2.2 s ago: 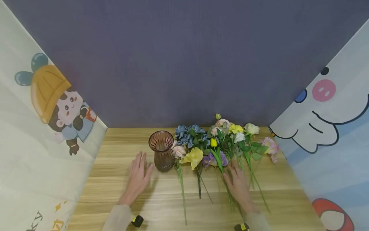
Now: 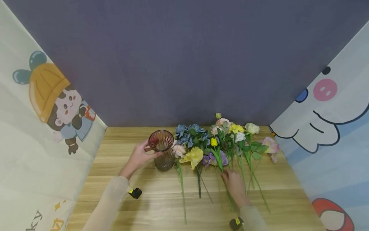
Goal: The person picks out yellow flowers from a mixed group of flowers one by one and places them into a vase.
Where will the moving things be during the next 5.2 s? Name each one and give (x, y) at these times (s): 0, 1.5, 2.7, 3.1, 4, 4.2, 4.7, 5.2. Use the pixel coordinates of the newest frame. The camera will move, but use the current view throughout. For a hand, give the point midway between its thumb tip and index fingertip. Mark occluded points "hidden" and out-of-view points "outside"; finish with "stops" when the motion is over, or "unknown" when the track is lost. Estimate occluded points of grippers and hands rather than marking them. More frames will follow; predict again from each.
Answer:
yellow tulip: (219, 158) (219, 136) (228, 116) (225, 116) (188, 122) (185, 124) (185, 130) (183, 131)
right hand: (224, 175) (221, 152) (212, 125) (206, 124) (179, 133) (177, 136) (176, 137) (175, 139)

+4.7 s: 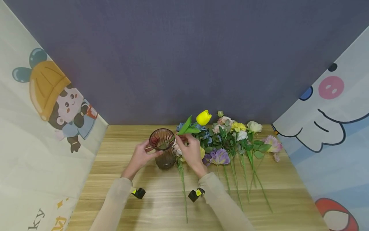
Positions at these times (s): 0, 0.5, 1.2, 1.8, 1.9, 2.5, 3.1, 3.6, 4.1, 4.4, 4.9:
yellow tulip: (186, 128) (184, 129) (180, 131) (174, 135) (174, 135) (171, 133) stops
right hand: (177, 136) (175, 138) (178, 135) (173, 140) (174, 140) (185, 145) (199, 160) (205, 172) (204, 175) (204, 176) (205, 179)

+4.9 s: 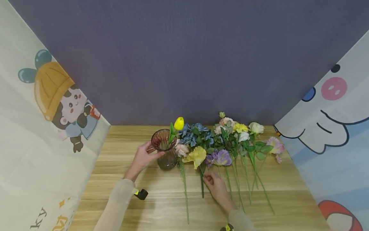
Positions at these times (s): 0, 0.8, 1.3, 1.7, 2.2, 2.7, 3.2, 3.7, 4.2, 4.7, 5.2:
pale yellow ruffled flower: (197, 156) (197, 156) (197, 156) (197, 155) (202, 153) (205, 141) (217, 125) (229, 120) (228, 120) (224, 119) (216, 120)
right hand: (206, 179) (206, 180) (206, 179) (205, 178) (205, 176) (202, 163) (204, 148) (204, 137) (200, 133) (196, 132) (190, 132)

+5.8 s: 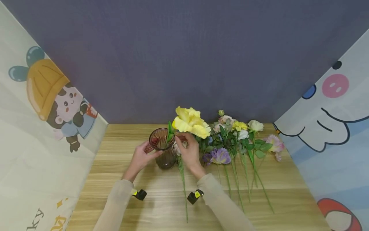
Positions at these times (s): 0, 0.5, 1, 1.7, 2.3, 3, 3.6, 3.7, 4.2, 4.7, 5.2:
pale yellow ruffled flower: (190, 123) (198, 133) (191, 136) (180, 140) (176, 143) (172, 141) stops

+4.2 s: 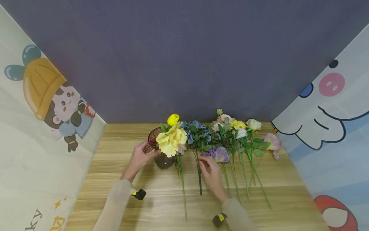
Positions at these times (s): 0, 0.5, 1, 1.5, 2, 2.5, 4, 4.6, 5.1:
yellow carnation: (238, 125) (238, 125) (238, 125) (238, 125) (238, 125) (238, 126) (237, 116) (250, 108) (268, 105)
right hand: (201, 162) (212, 163) (221, 165) (231, 165) (238, 165) (238, 164) (241, 160) (243, 155) (240, 150)

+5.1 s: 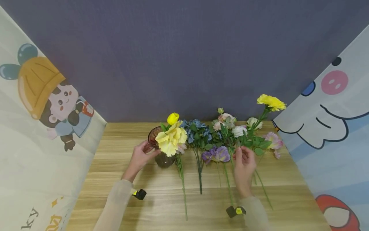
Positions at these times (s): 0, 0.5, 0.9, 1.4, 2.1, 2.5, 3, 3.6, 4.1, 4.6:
yellow carnation: (271, 103) (298, 119) (300, 120) (299, 121) (287, 128) (274, 131) (301, 138) (252, 129) (230, 129) (220, 144)
right hand: (242, 150) (237, 144) (231, 140) (225, 136) (212, 135) (205, 135) (214, 132) (188, 137) (178, 139) (181, 138)

